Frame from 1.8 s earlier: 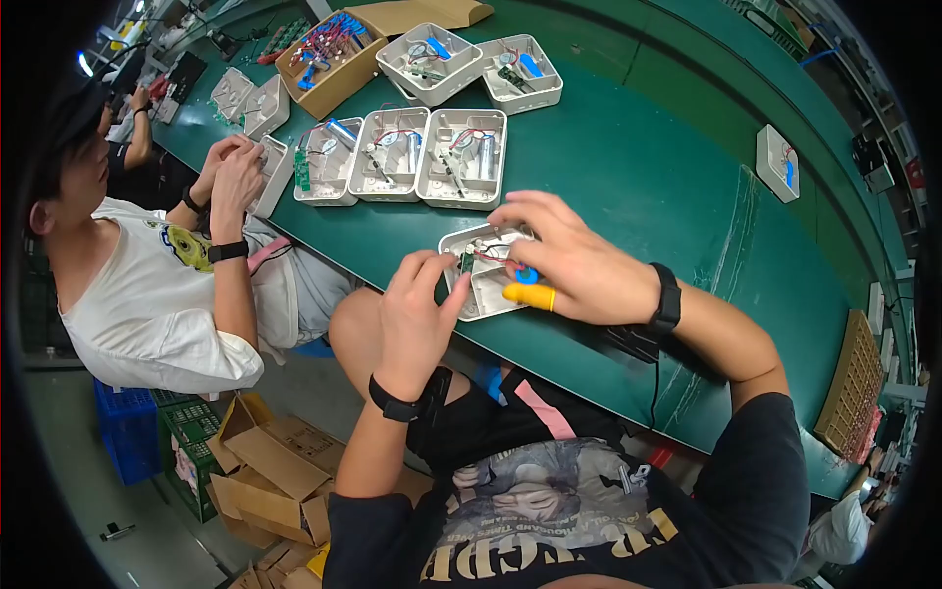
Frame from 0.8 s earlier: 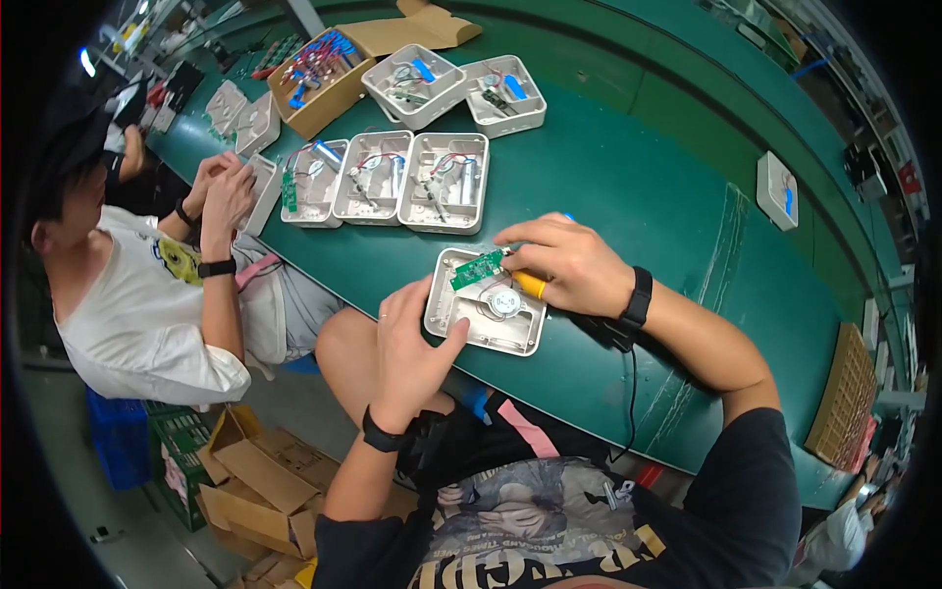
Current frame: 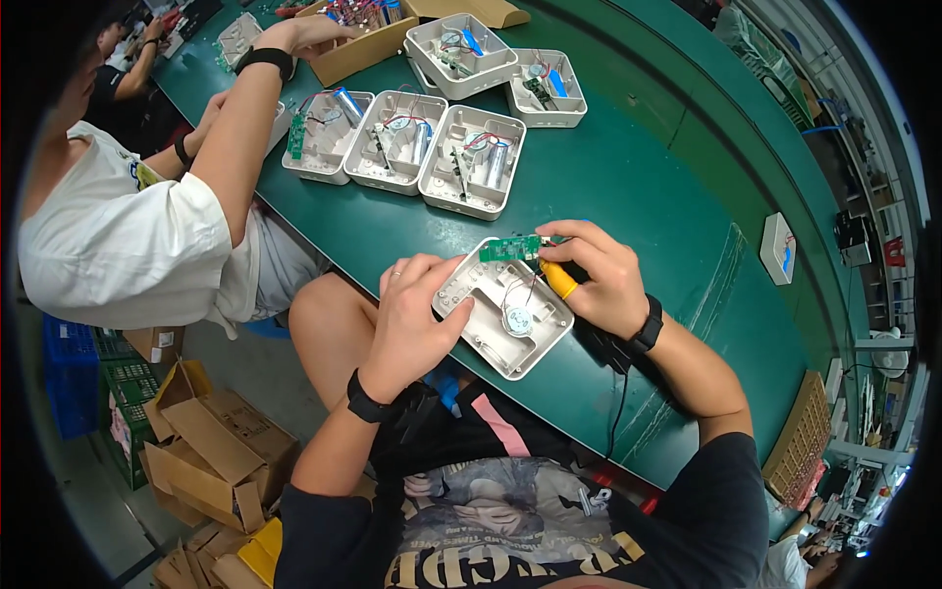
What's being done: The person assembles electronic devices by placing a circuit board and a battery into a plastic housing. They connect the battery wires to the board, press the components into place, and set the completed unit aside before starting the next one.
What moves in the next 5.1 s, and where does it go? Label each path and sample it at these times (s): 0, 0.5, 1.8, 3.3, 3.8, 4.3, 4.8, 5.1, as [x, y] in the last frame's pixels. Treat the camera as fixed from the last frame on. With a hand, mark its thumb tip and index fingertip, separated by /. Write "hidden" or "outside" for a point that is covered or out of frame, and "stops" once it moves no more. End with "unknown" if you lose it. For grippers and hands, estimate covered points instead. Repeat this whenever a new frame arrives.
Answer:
white plastic housing: [503, 308] [516, 332] [507, 325] [508, 343] stops
green circuit board: [512, 247] [494, 287] [494, 282] [489, 293] [503, 288] [500, 296] [500, 293] [503, 287]
blue cylindrical battery: [587, 239] [587, 239] [587, 239] [587, 239] [587, 239] [587, 239] [587, 239] [547, 232]
left hand: [466, 305]/[463, 263] [488, 307]/[486, 271] [477, 302]/[475, 270] [479, 311]/[482, 277] [478, 310]/[486, 297] [490, 309]/[494, 296] [484, 312]/[489, 301] [482, 308]/[490, 300]
right hand: [545, 268]/[545, 255] [535, 298]/[525, 282] [534, 293]/[529, 279] [531, 299]/[530, 286] [537, 305]/[540, 296] [543, 310]/[546, 300] [542, 309]/[542, 295] [549, 294]/[544, 282]

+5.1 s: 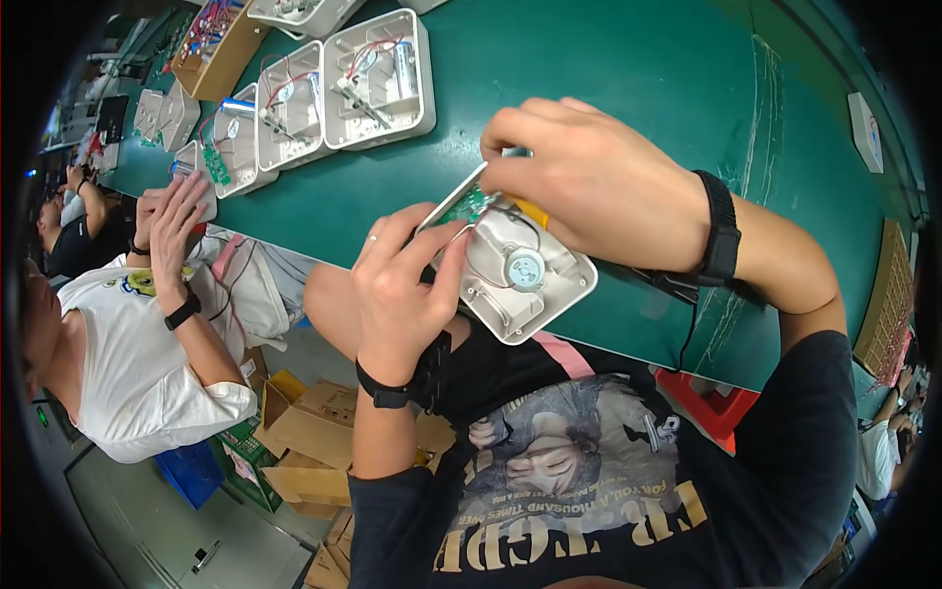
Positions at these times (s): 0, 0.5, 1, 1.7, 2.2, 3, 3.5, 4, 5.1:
white plastic housing: [509, 259] [404, 264] [402, 270] [428, 279] [456, 258] [442, 259] [439, 263] [481, 257] [461, 252]
green circuit board: [468, 206] [348, 219] [335, 236] [364, 252] [399, 235] [377, 234] [377, 244] [420, 234] [364, 241]
blue cylindrical battery: [484, 125] [370, 163] [356, 184] [353, 219] [352, 251] [352, 251] [352, 251] [352, 251] hidden
left hand: [459, 238]/[463, 226] [349, 266]/[342, 252] [344, 279]/[334, 265] [383, 287]/[374, 281] [410, 270]/[405, 266] [384, 274]/[381, 263] [392, 283]/[388, 278] [428, 271]/[423, 267] [377, 281]/[367, 276]
right hand: [526, 195]/[513, 182] [477, 267]/[440, 253] [485, 288]/[450, 280] [503, 286]/[456, 246] [515, 265]/[470, 224] [510, 264]/[494, 257] [511, 250]/[478, 209] [535, 291]/[486, 245] [541, 264]/[517, 255]

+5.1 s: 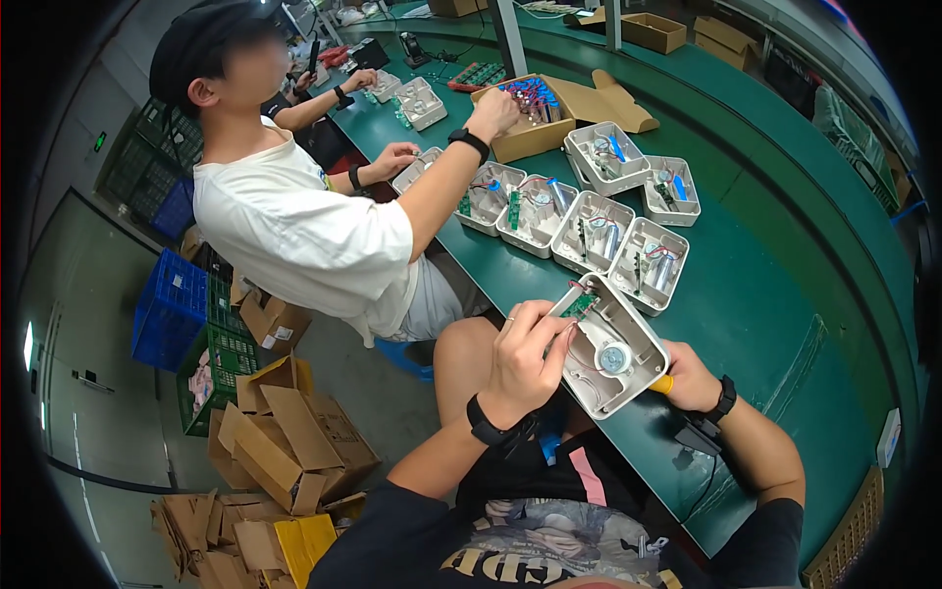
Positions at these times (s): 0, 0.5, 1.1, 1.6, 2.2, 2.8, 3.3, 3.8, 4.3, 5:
white plastic housing: [606, 348] [603, 359] [649, 370] [654, 360] [660, 349] [652, 344] [654, 345] [651, 340] [631, 331] [757, 312]
green circuit board: [580, 305] [577, 317] [596, 335] [602, 335] [609, 335] [603, 333] [602, 332] [607, 334] [608, 334] [758, 298]
blue cylindrical battery: hidden hidden [687, 335] [677, 360] [668, 360] [658, 350] [666, 350] [666, 334] [645, 338] [771, 308]
left hand: [565, 329]/[566, 322] [566, 345]/[567, 336] [579, 351]/[582, 343] unknown
right hand: [629, 384]/[619, 373] [659, 354]/[646, 332] [654, 349]/[644, 335] [637, 353]/[628, 339] [635, 358]/[631, 340] [635, 351]/[630, 330] [627, 353]/[625, 338] [641, 365]/[638, 338] [656, 382]/[655, 355] [784, 345]/[772, 340]

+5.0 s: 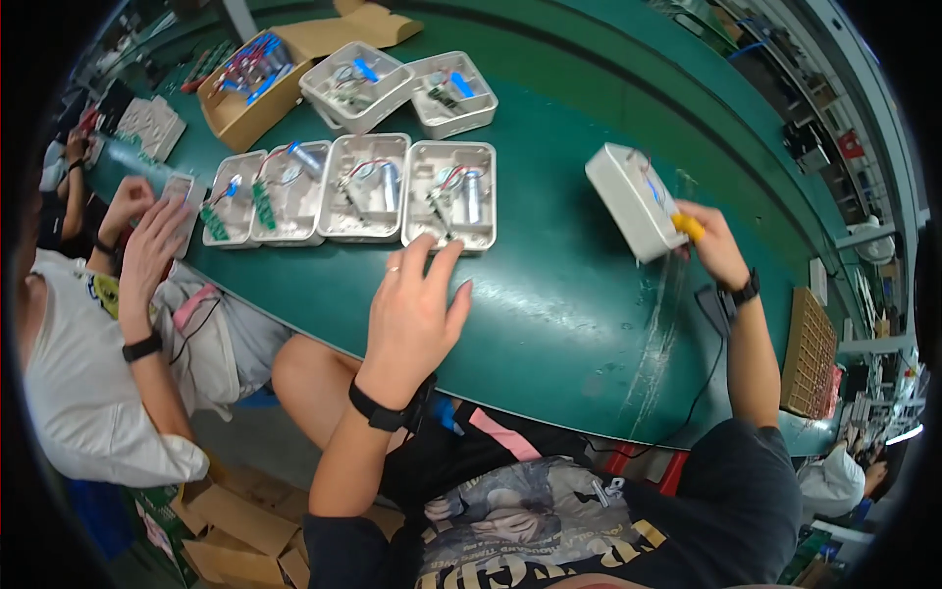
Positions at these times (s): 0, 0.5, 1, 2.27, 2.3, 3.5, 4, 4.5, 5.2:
white plastic housing: [637, 202] [681, 132] [729, 155] stops
white plastic housing: [450, 194] [468, 294] [444, 299] [471, 354] [468, 354] [467, 350] [465, 373] [474, 383] [469, 383]
green circuit board: [620, 169] [670, 131] hidden hidden hidden hidden hidden hidden hidden
green circuit board: [439, 215] [438, 300] hidden [444, 325] [442, 324] [446, 293] [425, 332] [450, 336] [444, 334]
blue cylindrical battery: [653, 190] [693, 140] [739, 162] stops
blue cylindrical battery: [473, 197] [476, 320] hidden [536, 282] [529, 286] hidden hidden [551, 283] [551, 283]
left hand: [462, 287]/[458, 248] [437, 325]/[426, 296] [426, 304]/[424, 283] [430, 334]/[435, 308] [429, 333]/[433, 307] [431, 337]/[408, 287] [424, 353]/[409, 316] [435, 360]/[424, 329] [426, 357]/[425, 344]
right hand: [673, 214]/[655, 211] [694, 151]/[687, 151] [483, 330]/[480, 313] [540, 275]/[530, 257] [535, 279]/[523, 259] [491, 301]/[481, 287] [476, 332]/[461, 318] [494, 349]/[484, 330] [492, 340]/[486, 326]

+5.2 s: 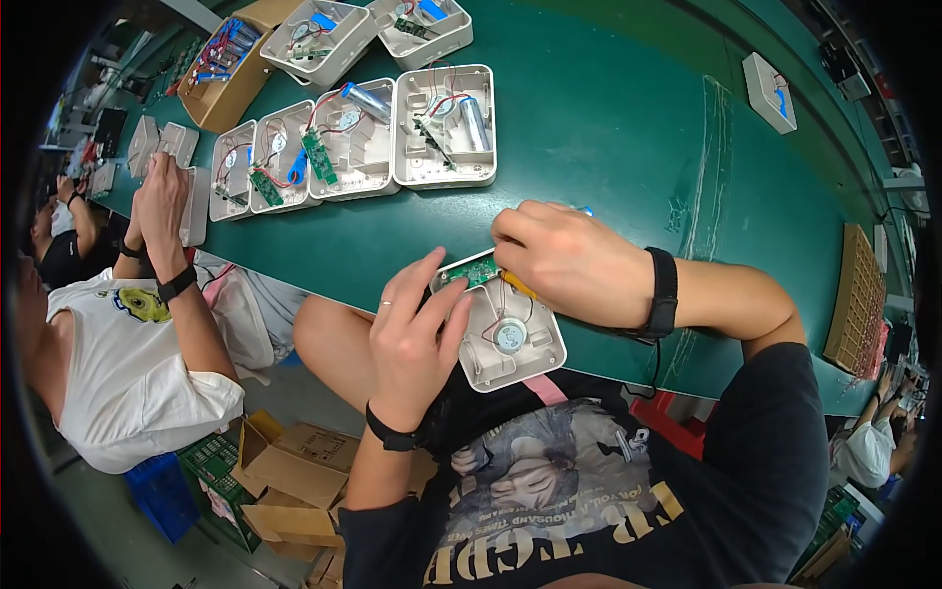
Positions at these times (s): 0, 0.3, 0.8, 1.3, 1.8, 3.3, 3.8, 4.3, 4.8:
white plastic housing: [502, 322] [505, 318] [493, 289] [479, 293] [479, 293] [476, 300] [476, 289] [462, 322] [445, 338]
green circuit board: [474, 272] [478, 268] [450, 257] [439, 261] [441, 260] [443, 257] [445, 254] [465, 252] [451, 255]
blue cylindrical battery: [584, 212] [556, 216] [512, 223] [517, 216] [521, 209] [487, 259] [482, 256] [505, 267] [488, 274]
left hand: [459, 296]/[457, 283] [463, 295]/[464, 279] [443, 291]/[438, 282] [440, 293]/[435, 284] [442, 293]/[436, 284] [445, 290]/[438, 283] [444, 286]/[439, 279] [464, 281]/[458, 277] [454, 280]/[447, 273]
right hand: [526, 276]/[519, 261] [522, 274]/[522, 266] [510, 280]/[503, 251] [518, 309]/[499, 273] [516, 316]/[492, 276] [500, 268]/[475, 241] [520, 268]/[492, 241] [529, 256]/[523, 233] [537, 258]/[511, 229]

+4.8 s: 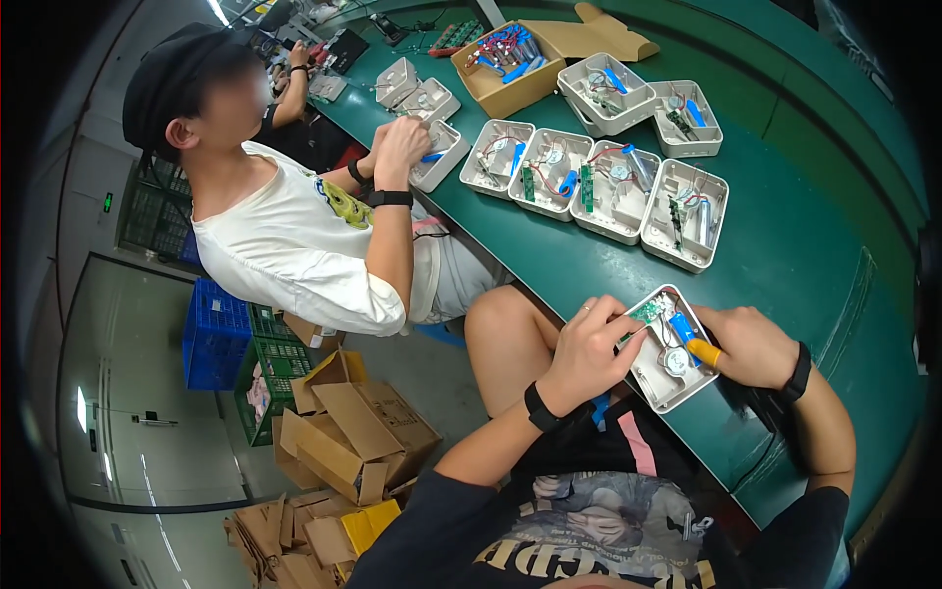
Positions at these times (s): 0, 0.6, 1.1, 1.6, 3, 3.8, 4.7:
white plastic housing: [670, 348] [829, 276] [859, 189] [872, 192] stops
white plastic housing: [684, 215] [684, 215] [693, 266] [660, 294] [659, 310] [666, 348] [659, 350]
green circuit board: [645, 314] [724, 221] hidden hidden hidden hidden hidden
green circuit board: [676, 221] [676, 221] [676, 221] [633, 293] [628, 280] [655, 314] [646, 308]
blue cylindrical battery: [684, 333] [819, 260] [869, 203] [879, 203] stops
blue cylindrical battery: [704, 221] [704, 221] [704, 221] [666, 319] [712, 245] [721, 270] [721, 270]
left hand: [637, 333]/[635, 325] [673, 284]/[667, 235] [659, 336]/[667, 304] [636, 310]/[625, 289] [626, 297]/[623, 272] [650, 320]/[656, 296] [629, 340]/[624, 296]
right hand: [702, 347]/[693, 316] [791, 259]/[766, 230] [864, 205]/[859, 199] [786, 216]/[786, 203] [721, 232]/[716, 233] [698, 335]/[672, 321] [682, 335]/[674, 317]

